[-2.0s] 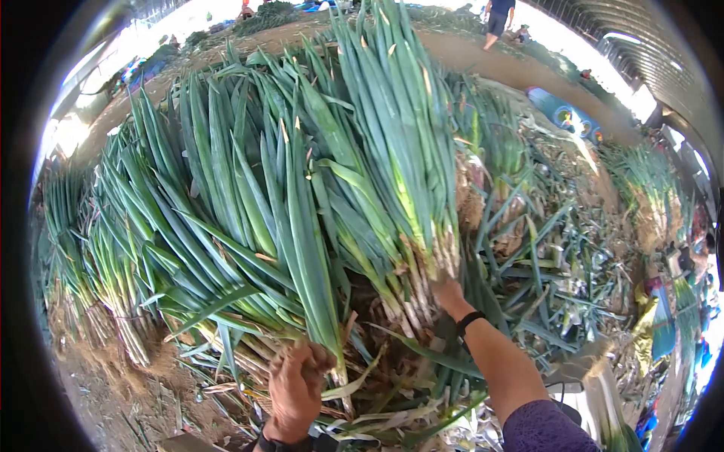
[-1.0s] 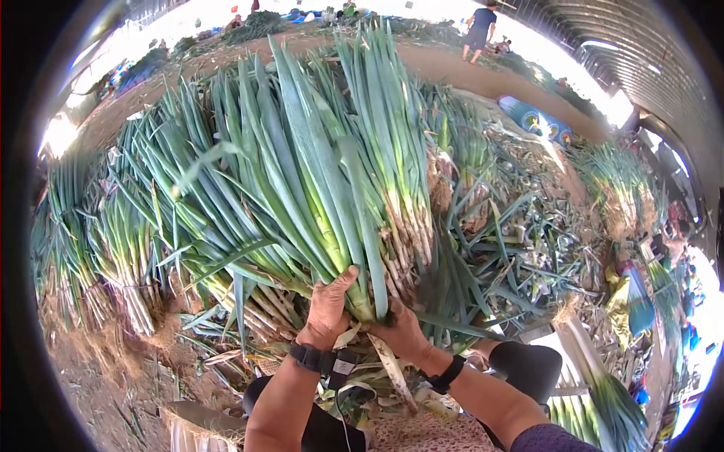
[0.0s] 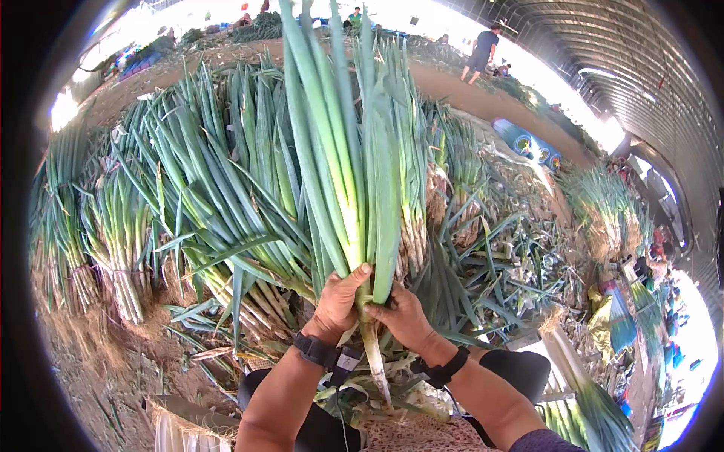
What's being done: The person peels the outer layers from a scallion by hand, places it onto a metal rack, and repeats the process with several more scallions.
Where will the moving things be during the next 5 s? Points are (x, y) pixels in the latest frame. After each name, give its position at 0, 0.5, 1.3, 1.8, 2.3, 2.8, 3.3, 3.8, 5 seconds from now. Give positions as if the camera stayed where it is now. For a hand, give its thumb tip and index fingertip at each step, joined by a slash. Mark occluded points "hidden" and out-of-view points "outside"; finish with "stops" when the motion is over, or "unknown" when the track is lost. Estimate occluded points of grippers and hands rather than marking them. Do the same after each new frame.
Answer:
large scallion with long straight leaves: (353, 237) (272, 234) (240, 216) (258, 212) (257, 222) (241, 221) (235, 222) (315, 228) (578, 303)
left hand: (364, 266)/(370, 258) (302, 232)/(304, 239) (266, 221)/(266, 219) (283, 220)/(285, 207) (291, 228)/(281, 217) (277, 223)/(264, 216) (260, 223)/(252, 219) (348, 255)/(345, 258) (428, 311)/(418, 330)
right hand: (365, 310)/(368, 291) (426, 362)/(438, 347) (427, 395)/(427, 386) (366, 345)/(364, 315) (362, 338)/(364, 333) (407, 386)/(406, 376) (405, 364)/(402, 361) (374, 256)/(385, 222) (542, 262)/(527, 251)

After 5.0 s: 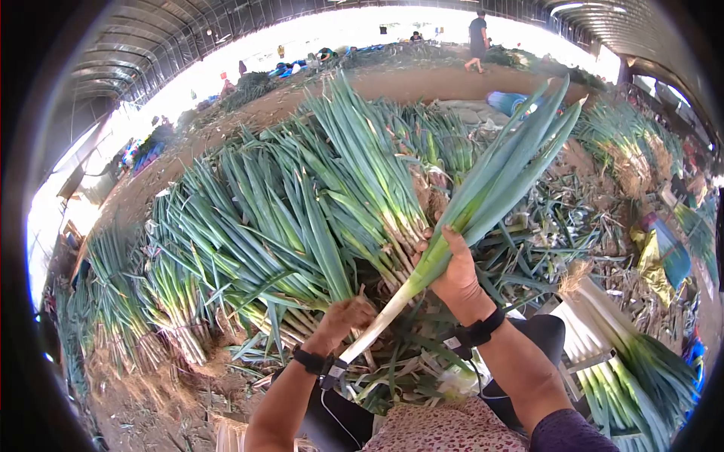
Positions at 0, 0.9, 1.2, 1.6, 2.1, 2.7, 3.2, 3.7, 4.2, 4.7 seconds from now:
large scallion with long straight leaves: (436, 258) (439, 265) (433, 260) (443, 215) (505, 161) (359, 230) (534, 208) (663, 306) (633, 356) (622, 345)
left hand: (366, 295)/(372, 313) (382, 326)/(379, 319) (369, 363)/(372, 357) (349, 438)/(348, 439) (367, 374)/(358, 346) (340, 262)/(371, 296) (385, 365)/(388, 374) (353, 329)/(355, 331) (364, 326)/(369, 329) (364, 308)/(368, 310)
right hand: (446, 228)/(438, 222) (451, 235)/(442, 233) (444, 228)/(438, 228) (452, 170)/(441, 176) (514, 112)/(507, 119) (375, 227)/(351, 225) (554, 181)/(541, 180) (683, 306)/(677, 302) (636, 360)/(652, 364) (623, 359)/(630, 357)

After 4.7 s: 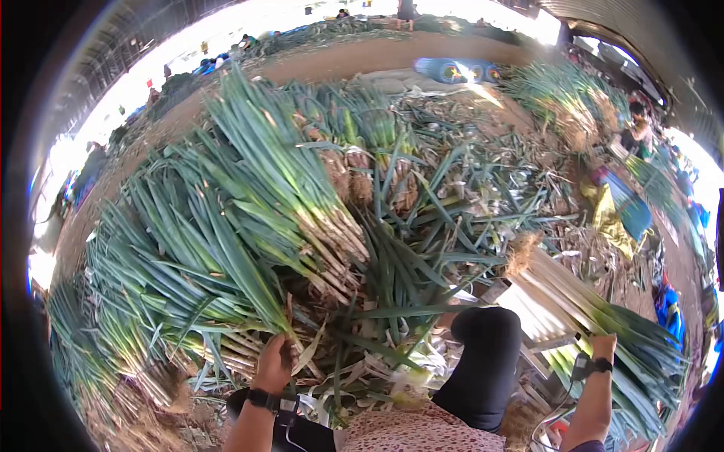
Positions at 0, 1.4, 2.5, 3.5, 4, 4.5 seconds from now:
thick scallion with a bent leaf: hidden (294, 228) (313, 245) (282, 281) (242, 334) (217, 312)
left hand: (280, 335)/(285, 336) (237, 296)/(243, 299) (241, 302)/(247, 304) (255, 313)/(263, 315) (274, 326)/(291, 319) (189, 314)/(207, 302)
right hand: (591, 334)/(599, 331) (315, 263)/(328, 256) (335, 276)/(339, 271) (352, 341)/(362, 347) outside (256, 348)/(263, 326)

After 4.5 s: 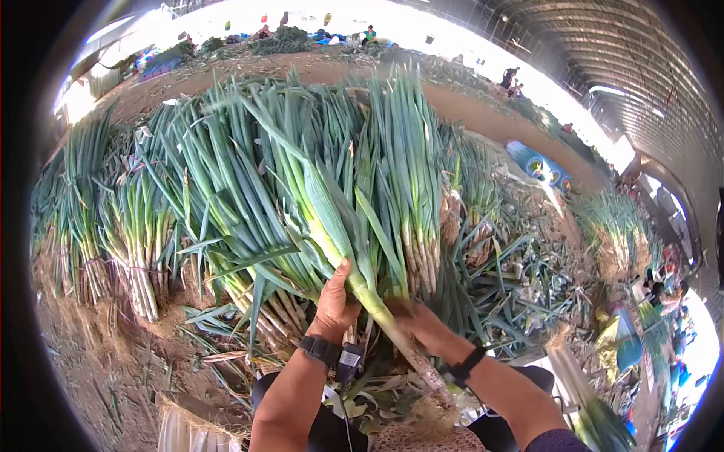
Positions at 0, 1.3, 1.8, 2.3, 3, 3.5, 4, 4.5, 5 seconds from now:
thick scallion with a bent leaf: (348, 271) (366, 274) (379, 266) (355, 279) (359, 274) (384, 264) (330, 237) (284, 227) (304, 229)
left hand: (345, 259)/(361, 256) (354, 273)/(369, 259) (384, 279)/(382, 263) (369, 275)/(356, 267) (376, 269)/(368, 260) (391, 281)/(393, 273) (354, 248)/(348, 253) (314, 235)/(307, 242) (327, 233)/(330, 238)
right hand: (391, 326)/(389, 307) (390, 318)/(397, 293) (381, 314)/(387, 285) (410, 349)/(415, 343) (378, 320)/(378, 307) (414, 298)/(409, 296) (406, 392)/(404, 376) outside/(482, 446) (416, 358)/(412, 325)

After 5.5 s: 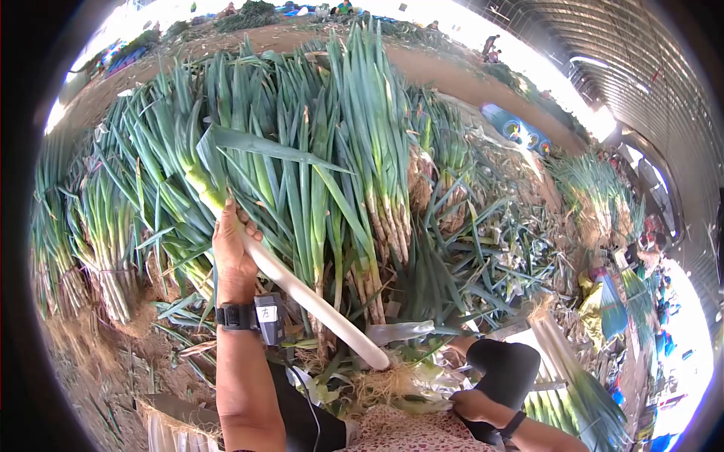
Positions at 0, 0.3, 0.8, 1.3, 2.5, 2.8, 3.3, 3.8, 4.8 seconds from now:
thick scallion with a bent leaf: (215, 203) (254, 204) (310, 192) (302, 200) (437, 276) (552, 263) (642, 386) (572, 386) (567, 385)
left hand: (231, 200)/(237, 208) (277, 207)/(274, 211) (365, 241)/(366, 229) (380, 250)/(370, 252) (480, 346)/(474, 318) (444, 292)/(440, 263) (411, 337)/(401, 328) (385, 348)/(377, 346) (401, 347)/(393, 349)
right hand: (447, 405)/(444, 399) (420, 368)/(430, 337) (416, 361)/(424, 350) (408, 369)/(415, 362) (521, 303)/(517, 278) (619, 290)/(620, 283) (648, 396)/(651, 385) (581, 390)/(582, 377) (606, 423)/(605, 422)

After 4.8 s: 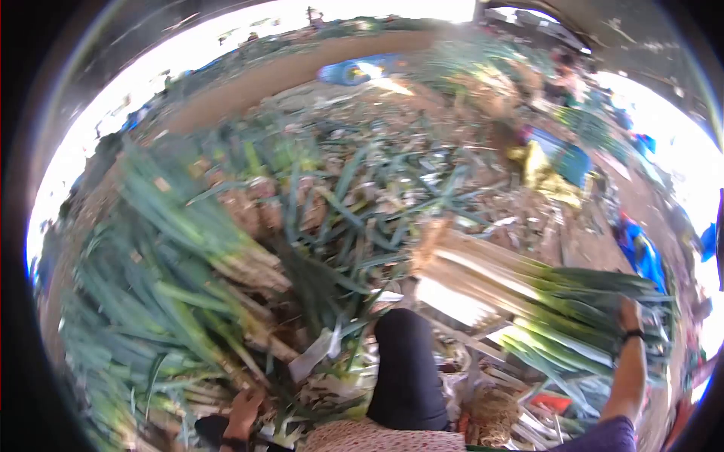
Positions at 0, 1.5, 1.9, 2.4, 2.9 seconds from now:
unpeeled scallion with pale green neck: hidden (160, 326) (179, 329) (218, 305) (218, 305)
left hand: (261, 393)/(263, 394) (146, 370)/(149, 369) (147, 372)/(150, 371) (158, 367)/(162, 366) (165, 358)/(168, 358)
right hand: (623, 303)/(622, 302) (234, 346)/(239, 347) (216, 361)/(219, 356) (235, 284)/(238, 276) (220, 283)/(228, 276)

